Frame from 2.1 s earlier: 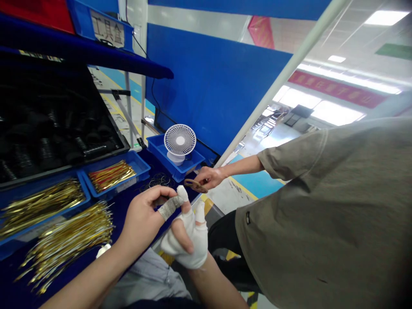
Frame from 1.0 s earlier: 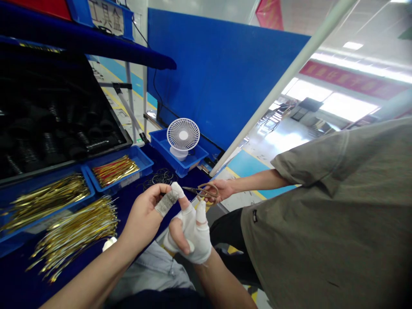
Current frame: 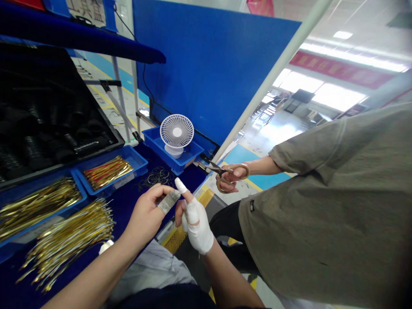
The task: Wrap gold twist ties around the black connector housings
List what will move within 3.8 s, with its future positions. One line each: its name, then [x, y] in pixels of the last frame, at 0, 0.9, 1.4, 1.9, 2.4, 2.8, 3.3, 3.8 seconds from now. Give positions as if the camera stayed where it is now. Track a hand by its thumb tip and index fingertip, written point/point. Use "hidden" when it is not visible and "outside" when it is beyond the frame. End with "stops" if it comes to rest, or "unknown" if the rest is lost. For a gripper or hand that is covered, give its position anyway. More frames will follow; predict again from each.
left hand: [178, 195]/[179, 198] [205, 201]/[211, 203] [209, 200]/[213, 207] [210, 201]/[213, 208] [209, 197]/[210, 203] [206, 197]/[204, 195] [190, 209]/[191, 207] [168, 212]/[170, 207]
right hand: [187, 201]/[176, 183] [213, 206]/[216, 184] [215, 205]/[212, 187] [217, 205]/[209, 198] [223, 201]/[217, 185] [225, 212]/[238, 204] [206, 198]/[204, 194] [196, 179]/[197, 175]

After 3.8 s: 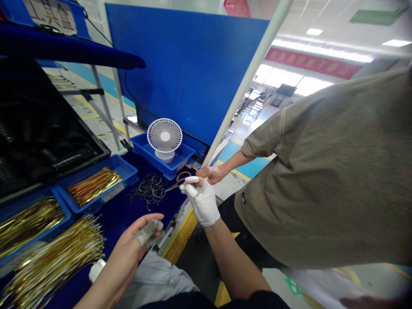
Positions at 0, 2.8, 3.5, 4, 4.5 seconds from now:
black connector housing: hidden hidden hidden [56, 291] outside

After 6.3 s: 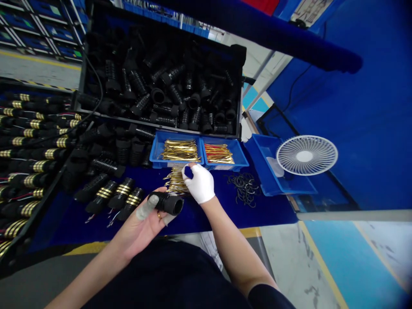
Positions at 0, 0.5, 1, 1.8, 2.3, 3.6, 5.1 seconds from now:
black connector housing: [166, 203] [160, 199] [163, 198] [171, 197] [178, 197] [186, 229] [179, 204]
gold twist tie with white end: hidden [193, 169] [194, 167] [215, 176] [231, 179] [215, 222] [165, 240]
left hand: [159, 198]/[163, 190] [159, 186]/[169, 187] [161, 183]/[172, 187] [168, 183]/[177, 185] [176, 181]/[184, 183] [192, 201]/[197, 214] [188, 209]/[187, 209]
right hand: [185, 171]/[185, 168] [210, 171]/[209, 171] [208, 169]/[209, 167] [241, 160]/[234, 164] [218, 185]/[216, 185] [197, 222]/[194, 215] [247, 199]/[227, 218]

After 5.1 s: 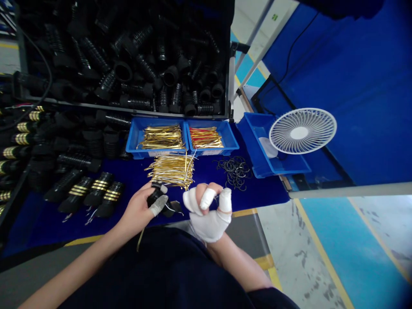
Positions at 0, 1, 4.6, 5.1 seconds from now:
black connector housing: [158, 197] [131, 202] [165, 198] [165, 199]
gold twist tie with white end: [141, 235] [127, 194] [146, 230] [152, 232]
gold twist tie: hidden hidden [149, 227] [155, 233]
left hand: [168, 201]/[167, 200] [126, 171]/[140, 184] [170, 202]/[171, 190] [170, 200]/[171, 194]
right hand: [225, 187]/[205, 208] [145, 138]/[147, 132] [192, 195]/[189, 199] [241, 188]/[220, 207]

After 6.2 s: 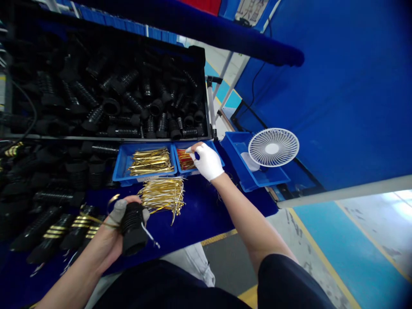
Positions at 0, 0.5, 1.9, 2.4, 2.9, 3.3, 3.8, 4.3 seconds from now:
black connector housing: [133, 228] [126, 221] [123, 224] [146, 256] [155, 233] [156, 238] [149, 228] [147, 228]
gold twist tie with white end: [103, 223] [123, 212] hidden hidden hidden hidden [135, 274] [133, 276]
gold twist tie: [112, 203] [122, 208] hidden hidden hidden hidden [138, 268] [138, 264]
gold twist tie with red end: hidden hidden [154, 213] [172, 211] [163, 241] [127, 280] [137, 263] [139, 254]
left hand: [131, 202]/[139, 204] [118, 202]/[133, 200] [149, 229]/[138, 213] [150, 226]/[161, 230] [153, 222]/[158, 204] [163, 231]/[164, 224] [157, 225]/[154, 216] [152, 218]/[153, 216]
right hand: [192, 155]/[187, 154] [187, 145]/[186, 144] [147, 224]/[149, 224] [148, 246]/[152, 243] [165, 231]/[168, 234] [165, 232]/[168, 237] [214, 206]/[197, 229] [155, 228]/[152, 224]

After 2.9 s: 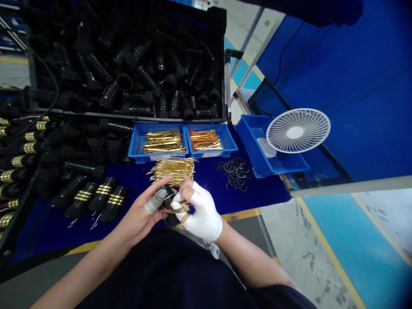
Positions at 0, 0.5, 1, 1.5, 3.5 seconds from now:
black connector housing: [169, 203] [170, 208] [162, 200] [161, 199] [166, 170]
gold twist tie with white end: hidden hidden [151, 235] [150, 236] [170, 169]
gold twist tie: hidden hidden [154, 231] [153, 227] [168, 166]
gold twist tie with red end: [176, 209] [146, 237] [152, 227] [155, 220] [166, 163]
left hand: [168, 192]/[171, 179] [176, 202]/[176, 197] [170, 197]/[166, 191] [166, 191]/[166, 190] [169, 159]/[165, 154]
right hand: [178, 201]/[181, 205] [178, 204]/[181, 208] [228, 182]/[209, 201] [170, 197]/[166, 195] [168, 183]/[166, 175]

